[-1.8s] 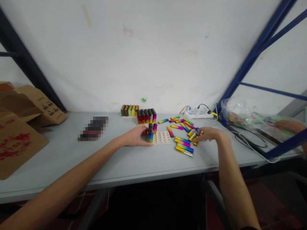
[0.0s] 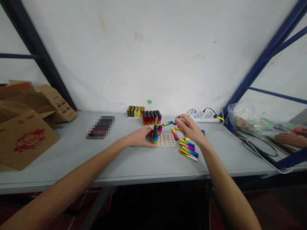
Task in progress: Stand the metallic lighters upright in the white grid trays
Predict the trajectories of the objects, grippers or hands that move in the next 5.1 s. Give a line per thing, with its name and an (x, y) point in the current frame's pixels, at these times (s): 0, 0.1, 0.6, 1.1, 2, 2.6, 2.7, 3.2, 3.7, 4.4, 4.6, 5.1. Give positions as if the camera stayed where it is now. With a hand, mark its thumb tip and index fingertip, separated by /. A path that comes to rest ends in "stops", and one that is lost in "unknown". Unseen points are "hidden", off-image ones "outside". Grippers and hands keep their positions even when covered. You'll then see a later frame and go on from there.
gold and black metallic lighter: (180, 123) (178, 123) (175, 127) (166, 131) (160, 132) stops
blue and gold metallic lighter: (203, 133) (203, 133) (203, 133) (203, 133) (203, 133) (203, 133) (204, 136) (203, 128) (193, 128) (174, 129) (172, 126) (163, 133)
right hand: (177, 120)/(176, 124) (174, 120)/(178, 128) (171, 125)/(177, 131) (164, 127)/(167, 133) (168, 131)/(168, 133) (197, 131)/(199, 132) (195, 133)/(198, 131) (199, 132)/(199, 132) unknown

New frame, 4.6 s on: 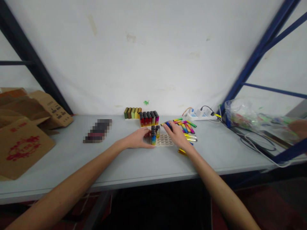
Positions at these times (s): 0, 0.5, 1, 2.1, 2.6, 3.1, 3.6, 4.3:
blue and gold metallic lighter: (168, 126) (160, 133) stops
magenta and gold metallic lighter: (190, 128) (190, 128) (190, 128) (193, 118) (177, 124) (177, 126) (175, 125) (161, 136)
right hand: (163, 126)/(165, 130) (160, 131)/(164, 136) (159, 136)/(163, 139) (189, 117)/(193, 114) (175, 122)/(175, 122) (171, 124)/(178, 131) (169, 124)/(172, 129) (160, 133)/(165, 139)

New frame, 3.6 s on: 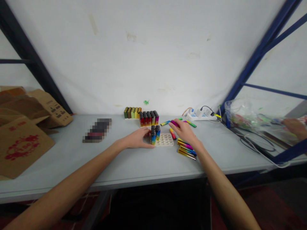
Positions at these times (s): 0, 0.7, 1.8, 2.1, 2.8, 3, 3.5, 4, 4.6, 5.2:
magenta and gold metallic lighter: (175, 125) (160, 136) stops
blue and gold metallic lighter: (185, 141) (185, 141) (185, 141) (184, 141) (180, 131) (182, 130) (181, 129) (179, 130) (176, 132) (176, 132)
magenta and gold metallic lighter: (177, 129) (177, 129) (177, 129) (177, 129) (177, 129) (177, 129) (177, 129) (179, 129) (181, 123) (171, 123)
right hand: (169, 124)/(172, 129) (160, 133)/(164, 139) (192, 147)/(192, 144) (192, 145)/(190, 143) (180, 130)/(180, 128) (183, 130)/(184, 129) (180, 128)/(180, 127) (177, 132)/(179, 130) (178, 120)/(180, 123) (169, 122)/(170, 126)

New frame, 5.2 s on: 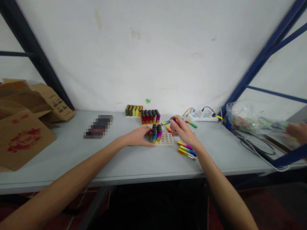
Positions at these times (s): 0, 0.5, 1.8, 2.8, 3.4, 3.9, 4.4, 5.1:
magenta and gold metallic lighter: (174, 121) (170, 130) (161, 137) (152, 136) stops
red and gold metallic lighter: hidden hidden hidden hidden (192, 128) (184, 121) (177, 121) (172, 125)
right hand: (171, 121)/(171, 125) (167, 123)/(172, 134) (162, 136)/(165, 136) (178, 125)/(178, 125) (191, 129)/(191, 126) (181, 122)/(181, 117) (172, 123)/(173, 122) (167, 122)/(170, 130)

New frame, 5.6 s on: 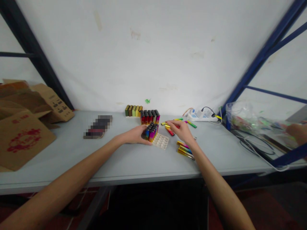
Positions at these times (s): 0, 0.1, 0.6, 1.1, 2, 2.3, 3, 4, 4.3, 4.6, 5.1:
red and gold metallic lighter: (170, 125) (173, 126) (171, 125) (173, 126) (162, 130) stops
blue and gold metallic lighter: (185, 129) (185, 129) (185, 129) (185, 129) (185, 129) (185, 129) (184, 127) (181, 119) (174, 122) (174, 124) (173, 127)
right hand: (167, 123)/(168, 127) (166, 124)/(169, 124) (167, 122)/(168, 129) (168, 124)/(174, 132) (162, 127)/(167, 133) (160, 131)/(164, 134) (177, 128)/(177, 128) (180, 118)/(181, 118) (173, 121)/(173, 122) (168, 121)/(174, 130) (168, 125)/(174, 132)

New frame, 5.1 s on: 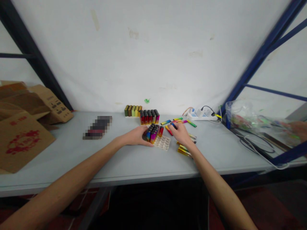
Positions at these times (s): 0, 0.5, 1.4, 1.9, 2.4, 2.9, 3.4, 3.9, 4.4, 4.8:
blue and gold metallic lighter: (173, 127) (169, 127) (162, 133) stops
gold and black metallic lighter: (190, 135) (190, 135) (190, 135) (190, 135) (189, 135) (186, 127) (178, 124) (167, 126) (168, 128) (167, 129)
right hand: (168, 124)/(174, 132) (165, 124)/(171, 130) (161, 132)/(165, 135) (159, 133)/(165, 136) (193, 138)/(194, 137) (187, 127)/(189, 125) (179, 118)/(178, 120) (165, 122)/(170, 131) (166, 127)/(171, 133) (164, 124)/(165, 130)

